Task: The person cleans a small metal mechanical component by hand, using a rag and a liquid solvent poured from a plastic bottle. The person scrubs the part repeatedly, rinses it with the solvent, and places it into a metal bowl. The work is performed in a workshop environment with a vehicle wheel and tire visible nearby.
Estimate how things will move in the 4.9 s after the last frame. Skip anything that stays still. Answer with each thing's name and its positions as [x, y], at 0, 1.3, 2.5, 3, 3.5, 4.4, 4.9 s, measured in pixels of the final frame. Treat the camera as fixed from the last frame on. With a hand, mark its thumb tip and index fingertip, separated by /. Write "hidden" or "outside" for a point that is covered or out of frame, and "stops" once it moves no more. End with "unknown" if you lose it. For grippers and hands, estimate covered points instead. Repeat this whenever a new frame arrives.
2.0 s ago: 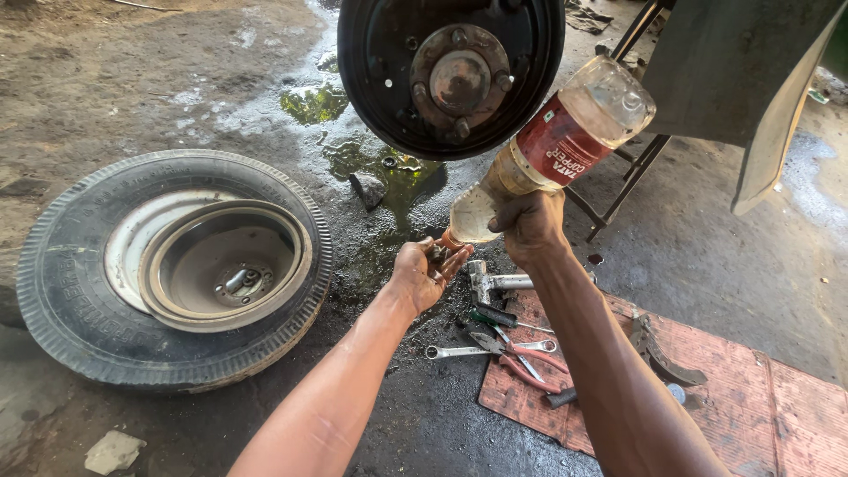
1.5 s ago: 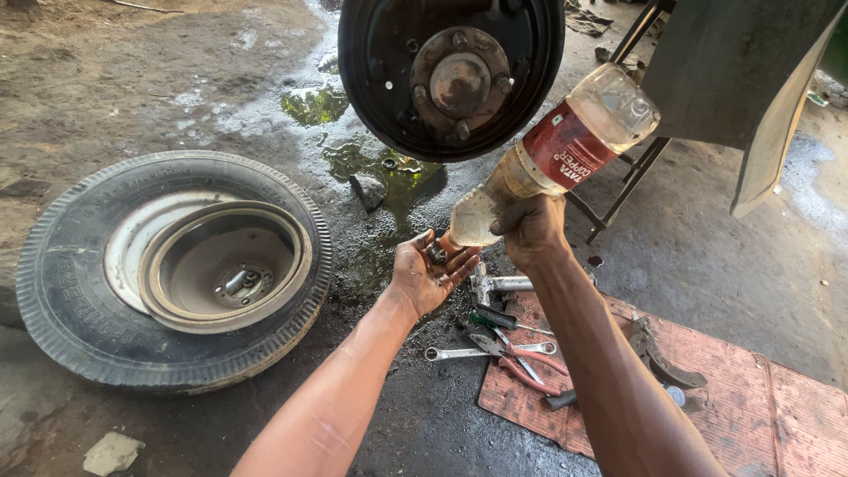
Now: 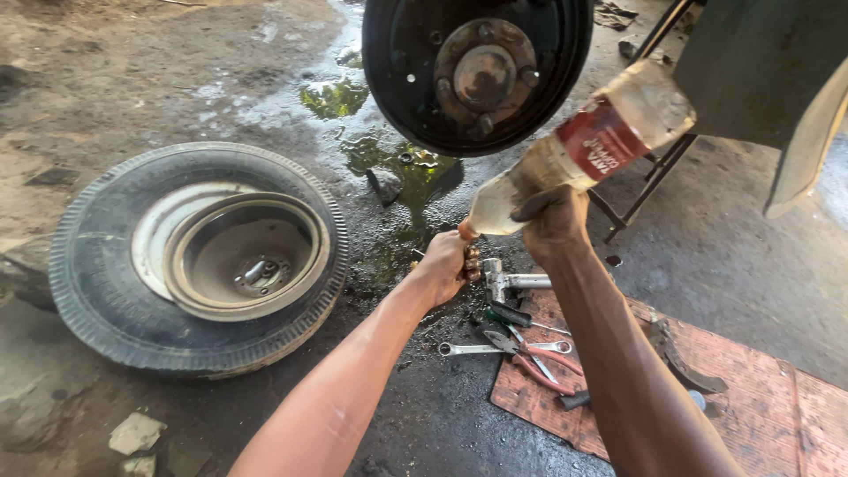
clear plastic bottle with red label: [580, 151] [507, 222] [515, 225] [553, 224] [537, 229] [575, 180] [567, 175]
bowl-shaped metal brake drum: [246, 256] [246, 256] [318, 248] [449, 257] [423, 256] stops
small metal component: [469, 260] [420, 247] hidden hidden hidden [446, 257] [444, 254]
left hand: [466, 231]/[479, 241] [412, 262]/[428, 251] [283, 253]/[279, 265] [412, 242]/[407, 253] [392, 265]/[386, 269] [435, 250]/[450, 236] [433, 246]/[453, 232]
right hand: [530, 198]/[537, 159] [537, 209]/[496, 221] [544, 209]/[501, 221] [585, 211]/[543, 218] [563, 216]/[531, 229] [513, 224]/[536, 188] [510, 223]/[529, 185]

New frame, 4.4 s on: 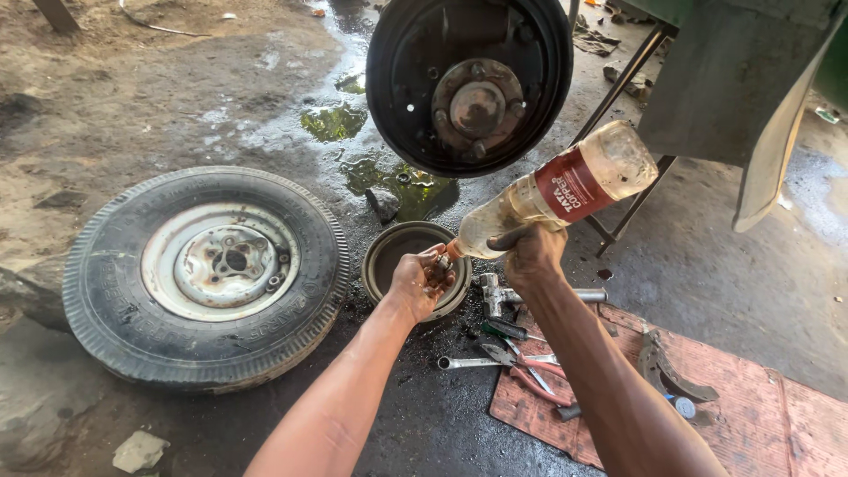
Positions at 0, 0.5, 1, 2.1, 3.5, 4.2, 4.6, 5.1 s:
clear plastic bottle with red label: [556, 192] [548, 187] [547, 183] [566, 199] [558, 226] [573, 222] [570, 221] [565, 220]
small metal component: [440, 266] [438, 264] [441, 266] [447, 258] hidden hidden [470, 270] [430, 272]
left hand: [429, 260]/[443, 247] [428, 256]/[446, 243] [432, 252]/[444, 256] [445, 239]/[454, 246] [428, 264]/[435, 258] [485, 317]/[502, 311] [471, 257]/[481, 259] [422, 263]/[432, 255]
right hand: [501, 233]/[522, 200] [499, 232]/[515, 198] [494, 229]/[509, 193] [515, 216]/[532, 195] [581, 213]/[547, 215] [606, 206]/[565, 220] [608, 212]/[566, 210] [532, 314]/[529, 301]

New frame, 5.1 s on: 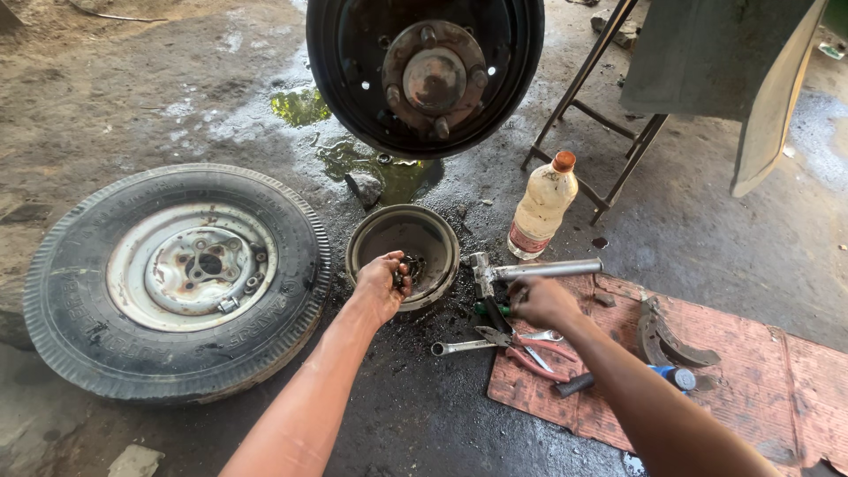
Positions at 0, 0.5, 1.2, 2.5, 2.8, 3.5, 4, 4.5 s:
small metal component: [401, 273] [409, 273] [419, 267] [432, 258] [432, 258] [413, 255] [408, 248] [404, 250]
small black-handled scrubbing tool: [496, 315] [496, 309] [495, 299] [451, 250] [452, 244] [438, 223] [433, 224] [427, 225]
green-handled screwdriver: [510, 311] [515, 313] [542, 313] stops
left hand: [392, 264]/[403, 254] [406, 264]/[418, 253] [412, 268]/[424, 250] [426, 262]/[429, 245] [431, 260]/[433, 247] [408, 261]/[411, 240] [402, 252]/[407, 237] [406, 252]/[405, 234]
right hand: [514, 306]/[511, 293] [527, 311]/[529, 305] [502, 309]/[499, 303] [451, 241]/[453, 253] [453, 238]/[455, 247] [431, 220]/[440, 223] [431, 221]/[440, 223] [424, 213]/[436, 211]

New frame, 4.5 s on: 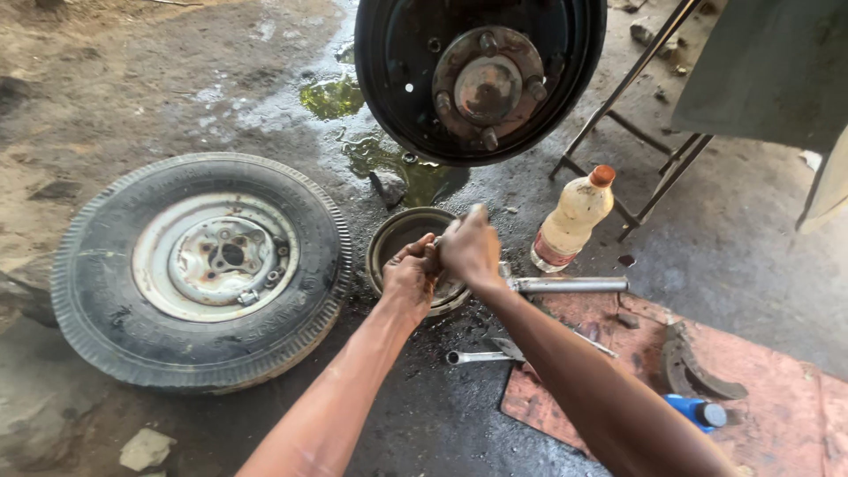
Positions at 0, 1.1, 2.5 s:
right hand: [456, 215]/[469, 214] [459, 222]/[457, 234] [461, 227]/[460, 241]

